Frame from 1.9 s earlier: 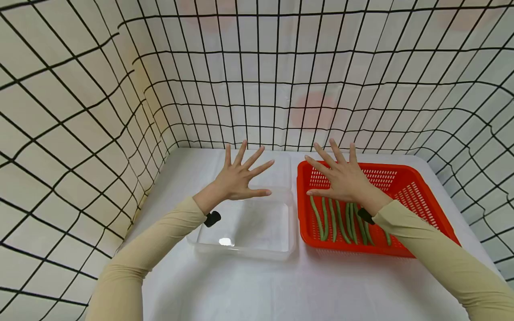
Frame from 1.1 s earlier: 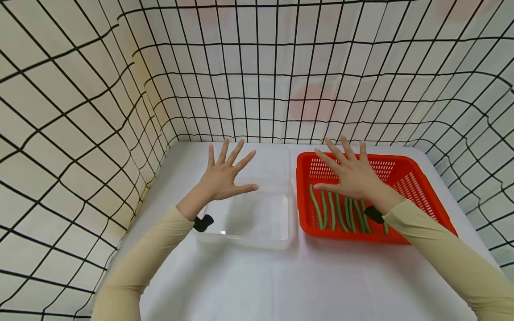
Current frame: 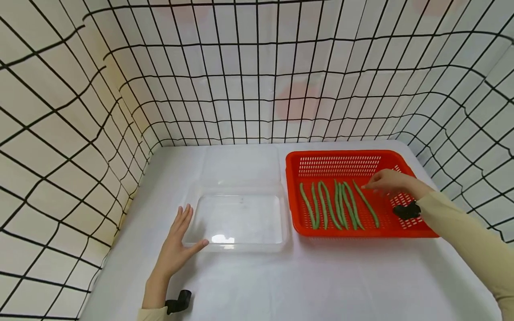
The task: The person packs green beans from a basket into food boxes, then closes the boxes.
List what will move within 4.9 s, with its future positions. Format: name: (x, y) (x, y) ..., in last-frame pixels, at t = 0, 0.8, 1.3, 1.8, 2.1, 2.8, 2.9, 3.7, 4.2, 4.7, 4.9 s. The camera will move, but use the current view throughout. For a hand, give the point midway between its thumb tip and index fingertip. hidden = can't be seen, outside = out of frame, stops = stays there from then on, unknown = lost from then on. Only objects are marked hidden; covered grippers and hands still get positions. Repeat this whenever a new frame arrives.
green bean: (368, 204) (363, 194) (295, 180) (222, 210) (215, 216) (210, 221) stops
green bean: (354, 205) (354, 205) (354, 205) (354, 205) (354, 205) (354, 205) (354, 205) (352, 206) (351, 186) (290, 184) (264, 190)
right hand: (368, 189) (365, 196) (297, 177) (225, 208) (220, 214) (315, 162) (332, 165) (349, 199) (349, 178) (290, 174) (264, 181)

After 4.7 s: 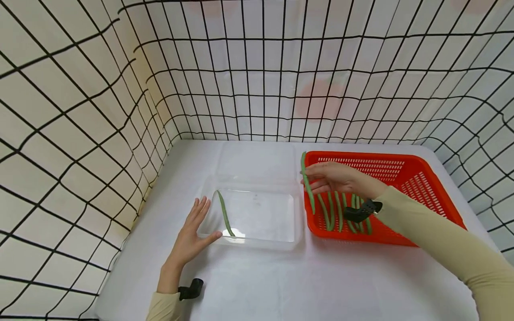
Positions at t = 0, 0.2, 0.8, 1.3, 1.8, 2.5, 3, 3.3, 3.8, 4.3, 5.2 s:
green bean: (308, 183) (280, 188) (238, 206) (227, 213) stops
green bean: (368, 223) (368, 223) (368, 223) (368, 223) (368, 223) (364, 211) (362, 210) (365, 209) (348, 175) (286, 183) (233, 214)
right hand: (306, 173) (280, 178) (241, 199) (265, 177) (352, 169) (362, 204) (360, 205) (364, 199) (351, 165) (286, 171) (256, 190)

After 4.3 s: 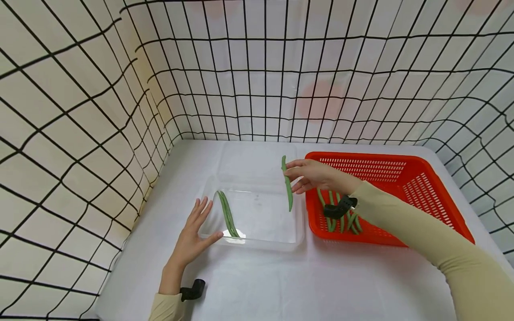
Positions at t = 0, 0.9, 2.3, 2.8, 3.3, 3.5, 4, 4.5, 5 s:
green bean: (288, 184) (234, 215) stops
green bean: (353, 219) (353, 219) (356, 207) (354, 186) (306, 184) (277, 193) (257, 212) (253, 219) (253, 219)
right hand: (288, 172) (257, 190) (355, 202) (350, 182) (300, 175) (275, 182) (257, 195) (299, 171) (356, 190)

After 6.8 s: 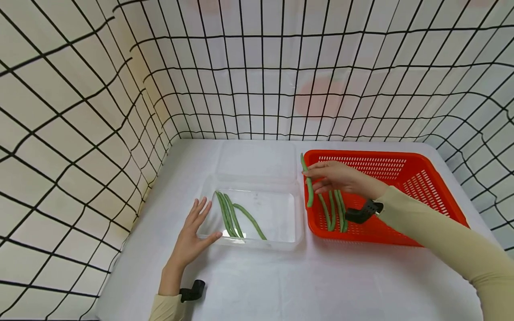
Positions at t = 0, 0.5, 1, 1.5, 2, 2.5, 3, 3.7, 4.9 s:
green bean: (308, 181) (268, 198) (259, 217) stops
green bean: (343, 209) (343, 209) (343, 209) (343, 209) (343, 209) (340, 207) (338, 193) (290, 187) (269, 215)
right hand: (307, 175) (267, 192) (278, 185) (332, 177) (349, 189) (337, 198) (337, 184) (289, 175) (309, 169)

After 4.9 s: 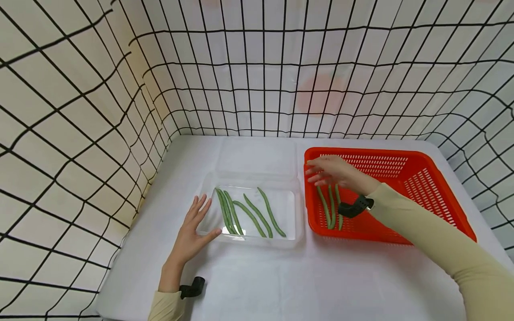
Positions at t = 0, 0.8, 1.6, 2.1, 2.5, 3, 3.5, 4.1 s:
green bean: (339, 202) (339, 202) (331, 202) (338, 188) (324, 183) (284, 196) (275, 205) (275, 205)
right hand: (310, 166) (341, 190) (328, 195) (336, 178) (321, 171) (283, 183) (291, 178) (329, 187)

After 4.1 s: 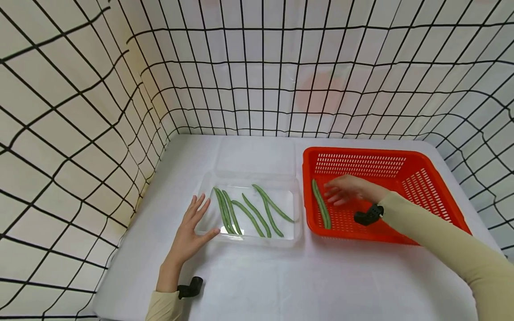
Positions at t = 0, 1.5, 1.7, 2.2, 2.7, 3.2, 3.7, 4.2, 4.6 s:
green bean: (324, 203) (326, 181) (316, 179) (284, 188) (273, 198) (269, 209) stops
right hand: (328, 186) (326, 167) (315, 164) (283, 174) (275, 183) (282, 175) (324, 172) (323, 188) (317, 189)

